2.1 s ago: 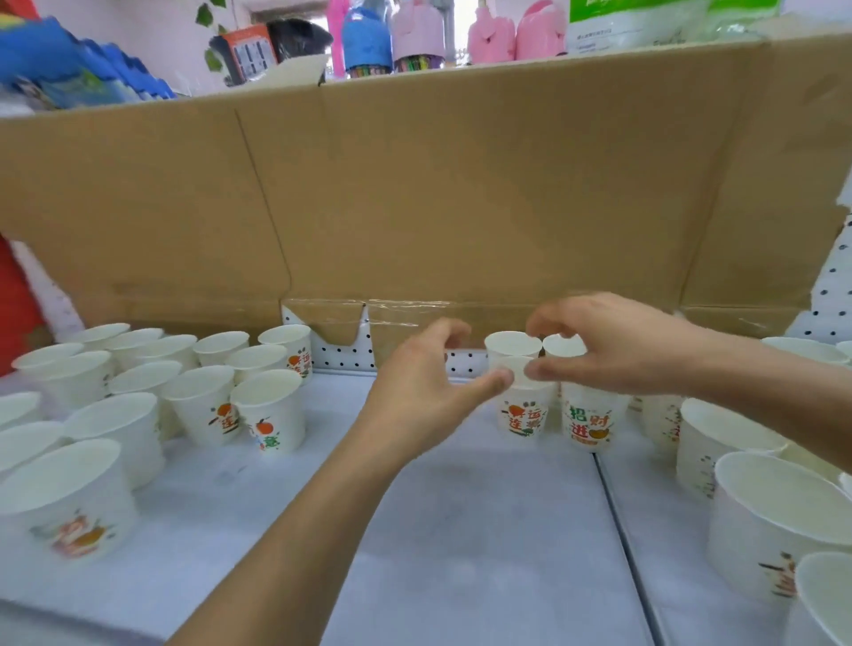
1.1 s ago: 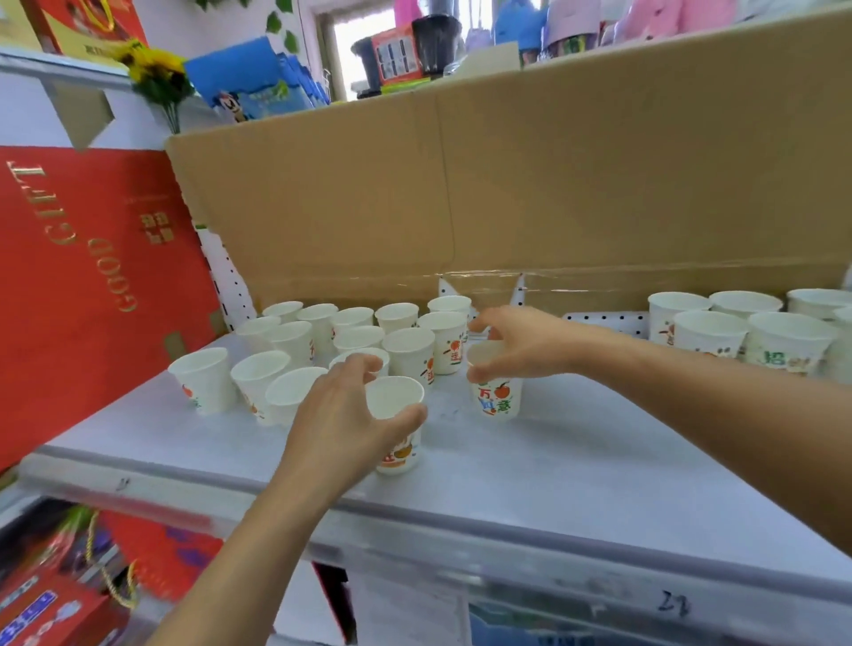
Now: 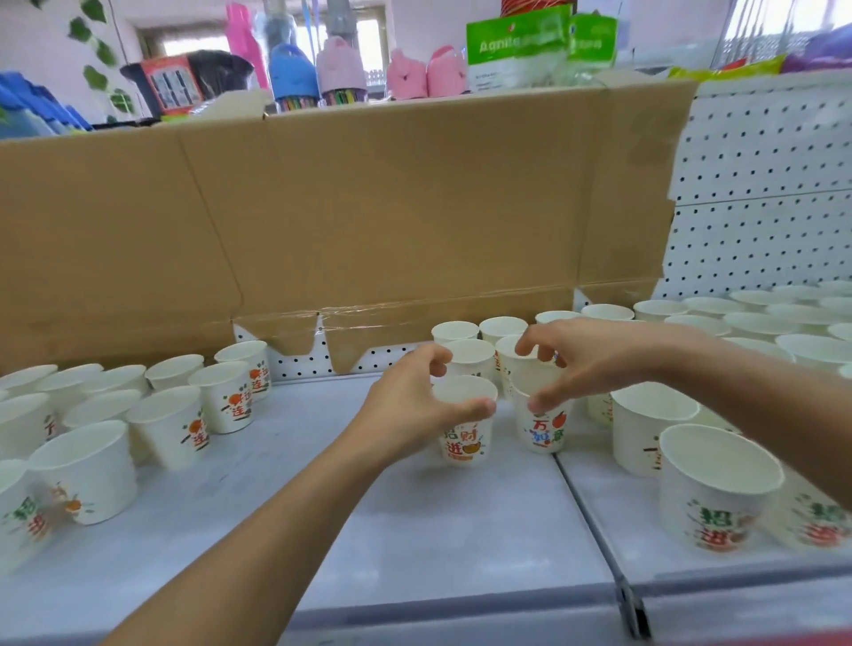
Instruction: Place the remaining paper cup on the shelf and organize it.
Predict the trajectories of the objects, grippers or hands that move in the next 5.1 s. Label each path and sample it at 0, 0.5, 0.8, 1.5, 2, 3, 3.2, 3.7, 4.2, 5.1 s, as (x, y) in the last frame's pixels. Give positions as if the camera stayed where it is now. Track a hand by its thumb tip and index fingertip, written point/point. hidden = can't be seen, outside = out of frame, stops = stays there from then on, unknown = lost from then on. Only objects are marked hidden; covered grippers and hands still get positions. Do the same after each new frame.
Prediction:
white printed paper cup: (465, 420) (478, 408) (484, 405) (480, 387) stops
white printed paper cup: (542, 409) (545, 402) (545, 402) (542, 384) stops
white printed paper cup: (16, 514) (16, 514) (16, 514) (16, 514) (32, 507) (437, 471) (445, 474) (483, 460) (493, 445) (494, 420)
white printed paper cup: (87, 472) (87, 472) (87, 472) (87, 472) (80, 477) (522, 472) (529, 475) (582, 447) (572, 443) (573, 423)
left hand: (497, 402)/(453, 352) (510, 383)/(465, 347) (518, 380)/(468, 344) (100, 462)/(67, 427) (15, 489)/outside (457, 474)/(432, 399) (480, 486)/(449, 396) (517, 454)/(475, 385) (523, 438)/(479, 375) (166, 409)/(164, 372)
right hand: (524, 406)/(512, 350) (536, 404)/(520, 348) (532, 404)/(519, 351) (167, 471)/(166, 419) (22, 482)/(68, 402) (531, 497)/(477, 405) (508, 501)/(494, 395) (564, 462)/(548, 362) (558, 449)/(547, 367) (235, 404)/(231, 363)

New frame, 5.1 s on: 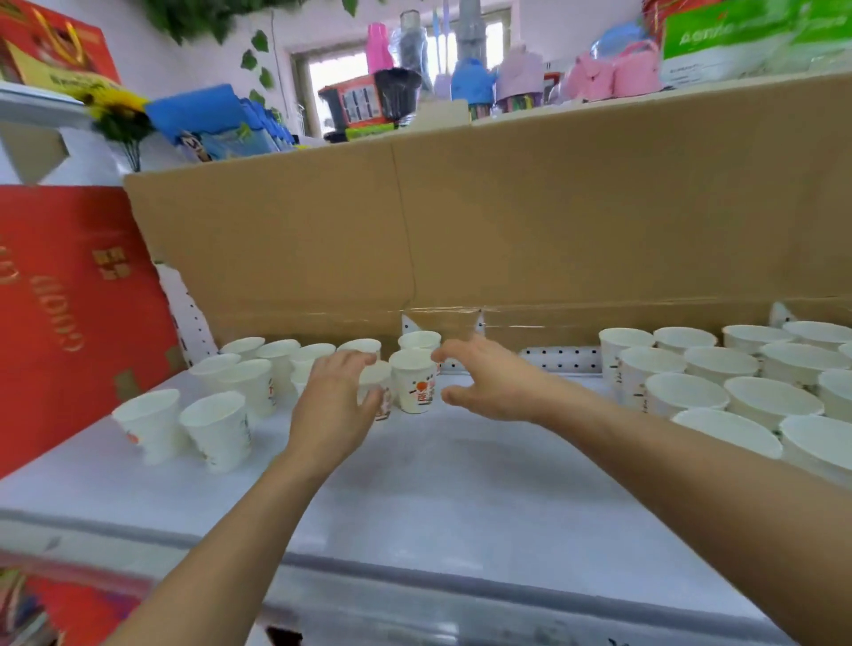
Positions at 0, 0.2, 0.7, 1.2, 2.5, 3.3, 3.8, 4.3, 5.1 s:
white printed paper cup: (375, 389) (375, 389) (380, 427) (435, 439) (755, 528) (769, 512) stops
white printed paper cup: (414, 380) (414, 379) (444, 416) (503, 427) outside outside hidden hidden hidden
white printed paper cup: (359, 348) (359, 348) (359, 348) (359, 348) (359, 348) (359, 348) (359, 348) (368, 362) (516, 363)
white printed paper cup: (419, 342) (419, 342) (419, 342) (419, 342) (419, 342) (419, 342) (419, 342) (423, 361) (566, 358)
left hand: (378, 384)/(374, 351) (373, 383)/(378, 370) (401, 429)/(378, 373) (455, 436)/(424, 377) outside/(738, 443) (742, 500)/(654, 417) (378, 328)/(363, 308) (379, 364)/(375, 349) (531, 354)/(516, 320)
right hand: (441, 386)/(432, 349) (423, 385)/(415, 367) (429, 413)/(430, 363) (480, 417)/(492, 357) outside (776, 480)/(723, 411) (441, 347)/(434, 317) (412, 362)/(398, 338) (540, 341)/(580, 332)

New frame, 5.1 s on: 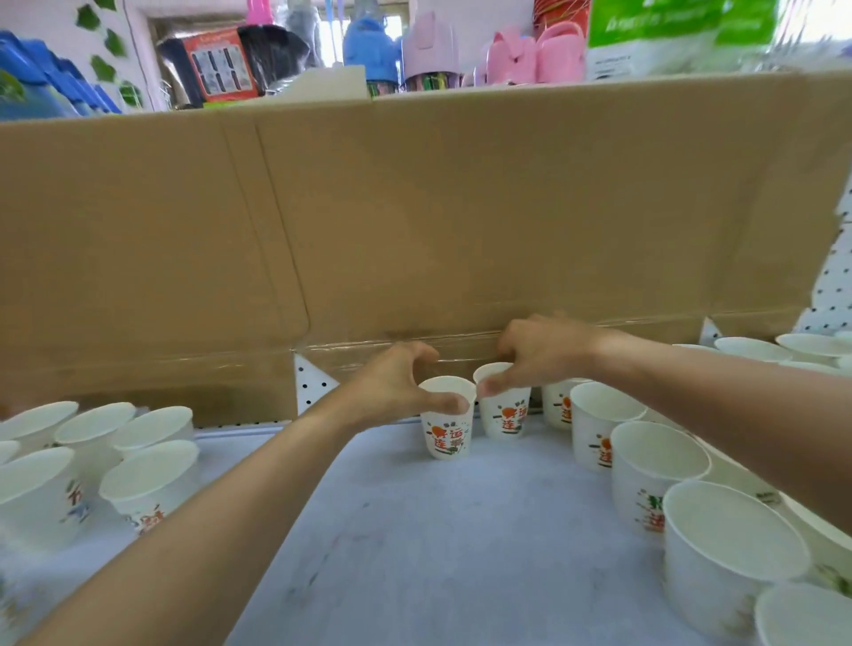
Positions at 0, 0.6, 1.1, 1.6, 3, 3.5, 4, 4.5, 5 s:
white printed paper cup: (446, 416) (448, 401) (447, 390) stops
white printed paper cup: (503, 400) (505, 395) (504, 386) (503, 378) stops
white printed paper cup: outside outside outside outside (442, 456) (463, 440) (458, 428) stops
white printed paper cup: (152, 485) (152, 485) (152, 485) (153, 504) (521, 440) (528, 434) (522, 428) stops
white printed paper cup: (37, 499) (37, 499) (37, 499) (37, 499) (37, 499) (37, 499) (37, 499) (37, 499) (13, 518)
left hand: (465, 405)/(441, 355) (467, 381)/(438, 358) (210, 424)/(192, 392) outside (470, 444)/(436, 398) (503, 415)/(441, 378) (415, 458)/(381, 406) outside outside
right hand: (474, 386)/(520, 370) (475, 380)/(511, 365) (236, 451)/(243, 394) (80, 521)/(125, 442) (508, 435)/(510, 378) (516, 426)/(515, 372) (403, 431)/(391, 389) outside/(65, 463) outside/(43, 446)

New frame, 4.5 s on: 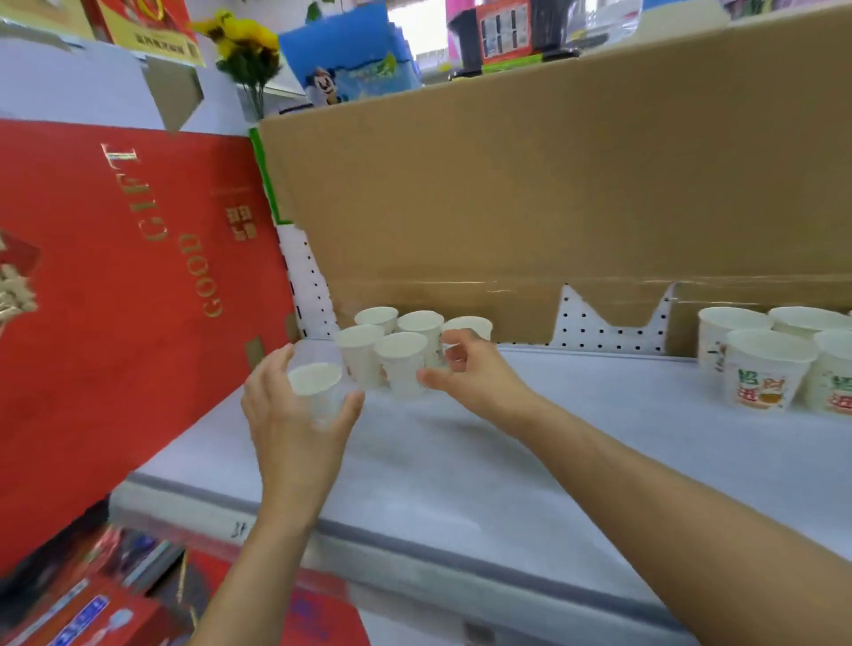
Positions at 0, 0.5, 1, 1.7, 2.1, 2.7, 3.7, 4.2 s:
white printed paper cup: (317, 390) (331, 402) (582, 424) (804, 445) (803, 427) (813, 420) (801, 397) (801, 397)
white printed paper cup: (402, 364) (400, 371) (694, 428) outside outside outside hidden hidden
white printed paper cup: (359, 352) (359, 352) (359, 352) (359, 352) (359, 352) (359, 352) (372, 362) (581, 444)
white printed paper cup: (469, 332) (469, 332) (469, 332) (469, 332) (469, 332) (469, 332) (466, 354) (720, 449)
left hand: (358, 395)/(291, 349) (355, 403)/(319, 359) (645, 431)/(569, 362) outside/(757, 346) outside/(786, 345) outside/(796, 330) (392, 355)/(363, 331) (609, 453)/(579, 384)
right hand: (416, 376)/(436, 338) (373, 373)/(411, 327) (680, 439)/(682, 358) outside outside outside (445, 341)/(462, 303) (719, 448)/(668, 368)

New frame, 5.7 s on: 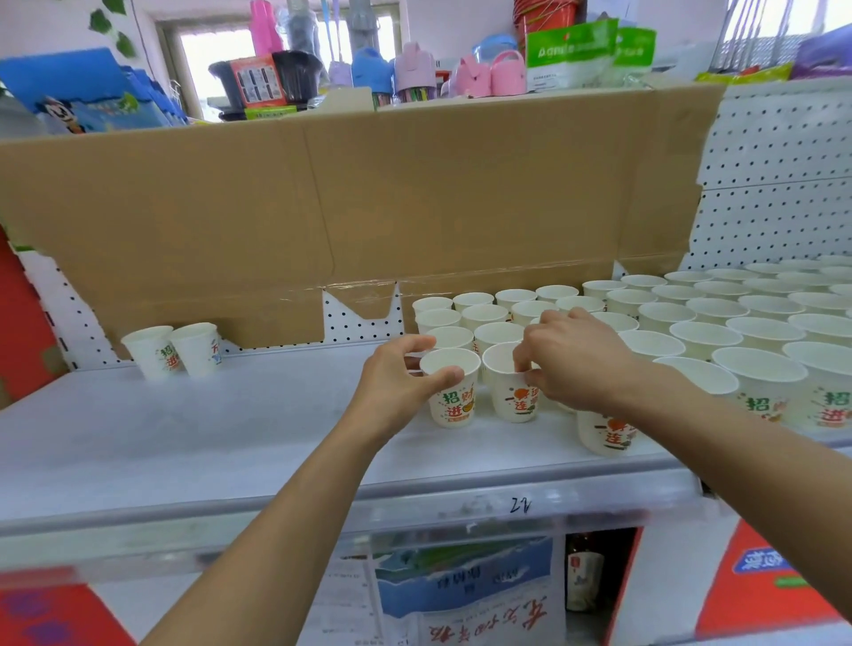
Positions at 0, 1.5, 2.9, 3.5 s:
white printed paper cup: (451, 386) hidden (460, 367) (460, 367)
white printed paper cup: (513, 381) hidden (519, 363) (519, 363)
white printed paper cup: (152, 352) (156, 351) (446, 420) (460, 425)
white printed paper cup: (197, 349) (195, 351) (526, 417) (533, 422)
left hand: (461, 367)/(434, 334) (162, 338)/(147, 321) (476, 430)/(434, 348) (501, 438)/(452, 369)
right hand: (524, 362)/(514, 367) (155, 348)/(195, 308) (521, 436)/(504, 384) (530, 415)/(523, 414)

